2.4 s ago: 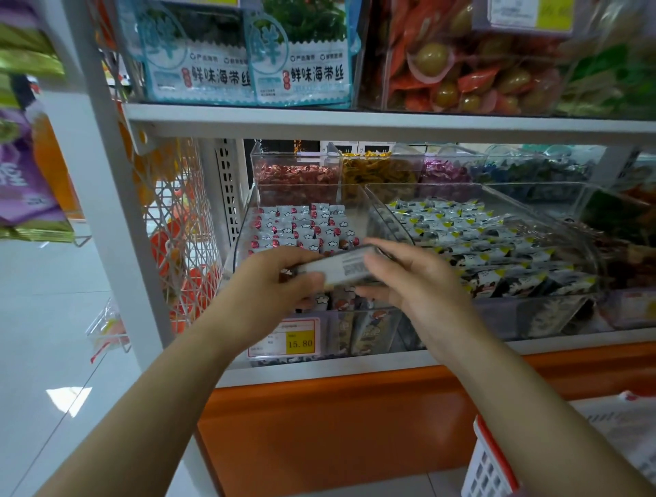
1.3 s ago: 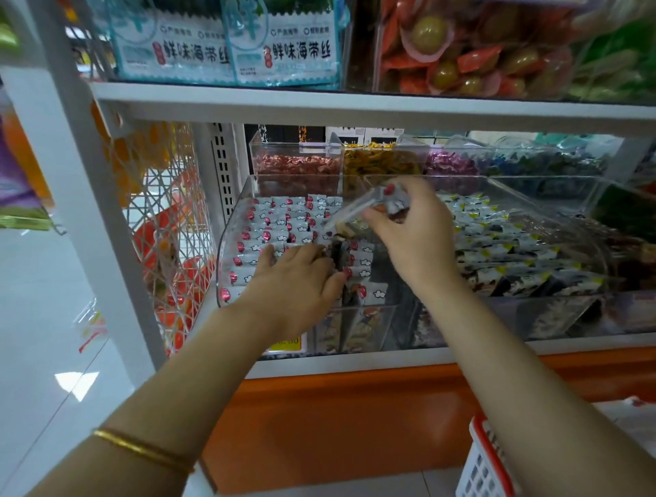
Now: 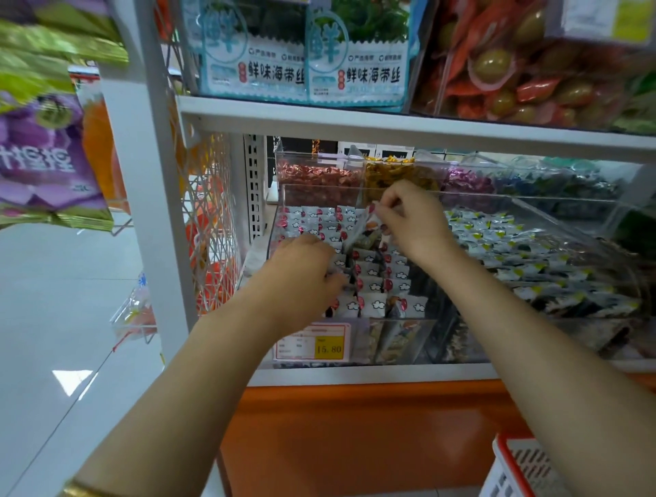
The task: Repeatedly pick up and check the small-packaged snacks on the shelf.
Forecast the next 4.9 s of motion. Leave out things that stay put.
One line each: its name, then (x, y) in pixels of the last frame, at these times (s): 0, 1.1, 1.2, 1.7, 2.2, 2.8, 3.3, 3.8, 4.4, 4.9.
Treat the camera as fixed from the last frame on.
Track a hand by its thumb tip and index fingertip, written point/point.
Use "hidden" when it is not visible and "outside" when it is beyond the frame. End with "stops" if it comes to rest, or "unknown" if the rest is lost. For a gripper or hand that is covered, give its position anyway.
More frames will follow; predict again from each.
small cartoon-printed snack packet: (363, 230) (384, 245) (393, 244) (398, 256) (385, 270) (397, 289) (375, 297) (392, 293) (397, 259) (448, 238)
left hand: (341, 262)/(332, 256) (324, 232)/(328, 261) (341, 245)/(348, 261) (348, 265)/(361, 253) (355, 257)/(362, 237) (384, 273)/(373, 278) (357, 271)/(355, 285) (370, 284)/(368, 272) (364, 238)/(364, 260) (374, 260)/(365, 258)
right hand: (377, 205)/(379, 211) (430, 257)/(433, 254) (441, 254)/(444, 250) (456, 243)/(447, 233) (416, 264)/(412, 244) (419, 262)/(414, 276) (404, 269)/(398, 279) (423, 274)/(415, 292) (421, 255)/(422, 228) (465, 229)/(473, 218)

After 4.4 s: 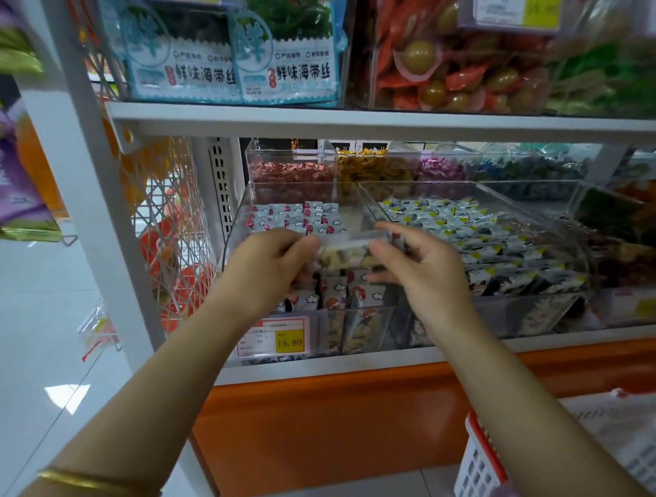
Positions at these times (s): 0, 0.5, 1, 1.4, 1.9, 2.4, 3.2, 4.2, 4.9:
small cartoon-printed snack packet: (351, 251) (403, 227) (341, 217) (325, 232) hidden hidden hidden hidden hidden
small cartoon-printed snack packet: hidden hidden hidden hidden hidden (313, 224) (339, 201) (337, 240) (340, 250)
left hand: (315, 232)/(318, 253) (339, 253)/(332, 252) (332, 266)/(321, 269) (331, 264)/(328, 266) (312, 262)/(308, 257) (309, 261)/(307, 252) (283, 231)/(284, 205) (294, 254)/(293, 217) (312, 243)/(322, 247)
right hand: (372, 245)/(374, 219) (417, 217)/(427, 206) (337, 202)/(348, 197) (310, 227)/(318, 212) (328, 213)/(312, 213) (308, 224)/(311, 223) (360, 180)/(363, 182) (381, 255)/(387, 242) (376, 253)/(374, 231)

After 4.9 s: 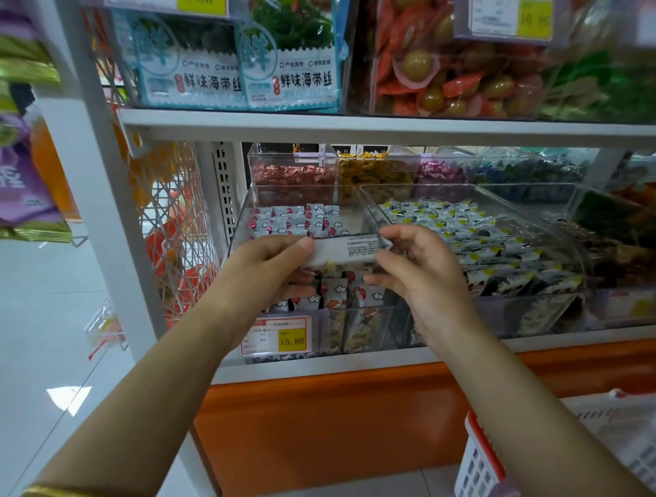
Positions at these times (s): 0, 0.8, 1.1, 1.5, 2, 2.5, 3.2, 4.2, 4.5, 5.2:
small cartoon-printed snack packet: (341, 251) (353, 282) (344, 287) (344, 275) (347, 276) (369, 247) (381, 219) hidden hidden hidden
small cartoon-printed snack packet: hidden hidden hidden hidden hidden hidden hidden hidden (311, 216) (323, 207)
left hand: (314, 244)/(324, 247) (332, 269)/(328, 275) (312, 271)/(315, 281) (320, 268)/(326, 258) (314, 263)/(323, 254) (313, 234)/(308, 229) (336, 246)/(320, 251) (316, 249)/(310, 243) (315, 250)/(309, 249) (286, 240)/(289, 216)
right hand: (376, 253)/(375, 232) (372, 245)/(362, 258) (362, 250)/(354, 262) (369, 252)/(360, 270) (377, 260)/(367, 273) (390, 236)/(395, 220) (393, 208)/(403, 198) (324, 215)/(311, 222) (311, 222)/(311, 217) (343, 189)/(344, 193)

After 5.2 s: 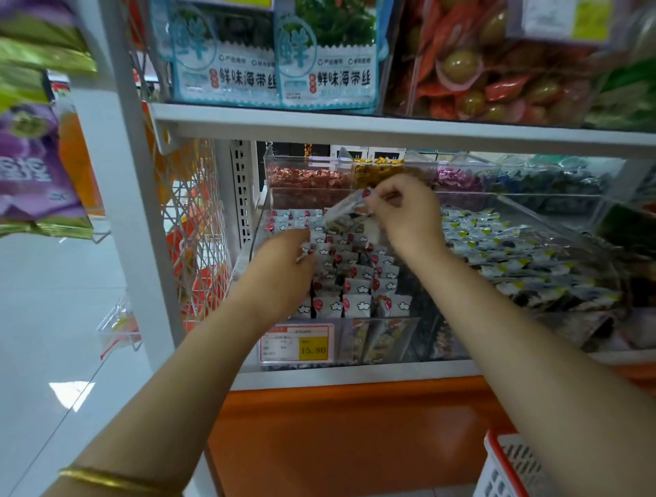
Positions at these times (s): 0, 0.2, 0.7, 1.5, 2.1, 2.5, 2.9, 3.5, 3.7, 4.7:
small cartoon-printed snack packet: (347, 211) (360, 246) (361, 245) (372, 260) (377, 281) (366, 283) (374, 279) (413, 228) (416, 226) (337, 220)
left hand: (309, 244)/(312, 219) (320, 251)/(323, 255) (315, 236)/(312, 251) (351, 254)/(347, 245) (360, 258)/(348, 274) (345, 249)/(330, 279) (346, 264)/(351, 262) (340, 229)/(331, 229) (358, 239)/(333, 234) (353, 251)/(340, 248)
right hand: (368, 194)/(370, 197) (403, 220)/(401, 225) (405, 263)/(402, 242) (404, 256)/(398, 234) (398, 250)/(393, 260) (390, 256)/(385, 266) (398, 254)/(392, 272) (427, 216)/(430, 225) (427, 210)/(434, 221) (332, 223)/(333, 211)

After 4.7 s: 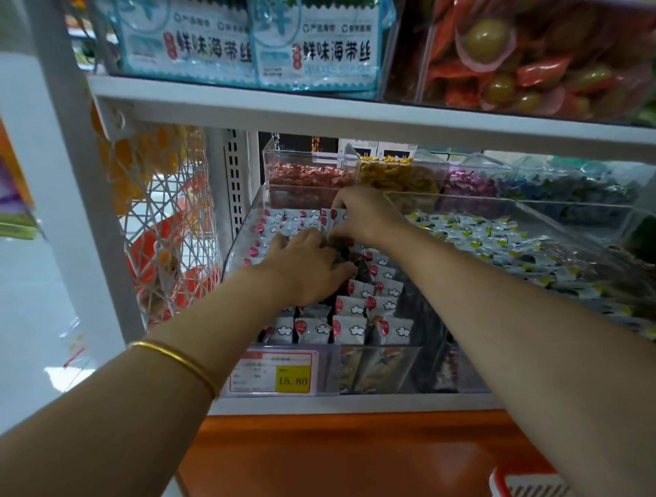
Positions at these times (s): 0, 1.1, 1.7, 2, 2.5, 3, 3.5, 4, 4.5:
small cartoon-printed snack packet: hidden (340, 206) (363, 260) (362, 261) (364, 262) (374, 291) (366, 304) (365, 298) (363, 264)
left hand: (349, 260)/(337, 255) (326, 233)/(314, 206) (302, 247)/(317, 274) (297, 243)/(304, 286) (289, 263)/(327, 238) (340, 281)/(349, 255) (340, 272)/(323, 301) (338, 277)/(349, 264) (328, 245)/(334, 262)
right hand: (328, 227)/(331, 213) (371, 176)/(369, 177) (422, 259)/(413, 254) (419, 270)/(419, 260) (413, 264)/(409, 245) (404, 263)/(409, 281) (391, 269)/(392, 286) (392, 272)/(384, 289) (385, 267)/(387, 231)

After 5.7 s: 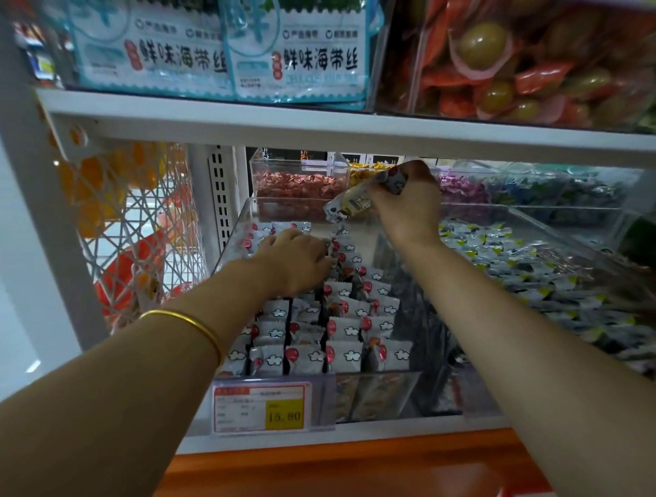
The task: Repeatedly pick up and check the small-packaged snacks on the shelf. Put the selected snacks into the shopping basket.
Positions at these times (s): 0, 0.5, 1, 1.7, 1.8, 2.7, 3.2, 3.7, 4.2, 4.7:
small cartoon-printed snack packet: (363, 195) (329, 213) (325, 227) hidden hidden hidden hidden hidden hidden hidden
small cartoon-printed snack packet: hidden hidden hidden hidden hidden (375, 309) (370, 319) (370, 318) (416, 328) outside
left hand: (329, 256)/(314, 265) (324, 260)/(319, 255) (319, 261)/(314, 252) (321, 262)/(318, 239) (320, 262)/(317, 242) (387, 316)/(382, 279) (371, 297)/(373, 285) (340, 305)/(334, 315) (384, 296)/(384, 307) outside
right hand: (370, 176)/(384, 174) (330, 199)/(338, 189) (324, 219)/(330, 206) (320, 223)/(320, 217) (319, 225)/(321, 219) (395, 258)/(395, 265) (389, 292)/(381, 284) (407, 316)/(396, 294) (444, 297)/(430, 251) outside

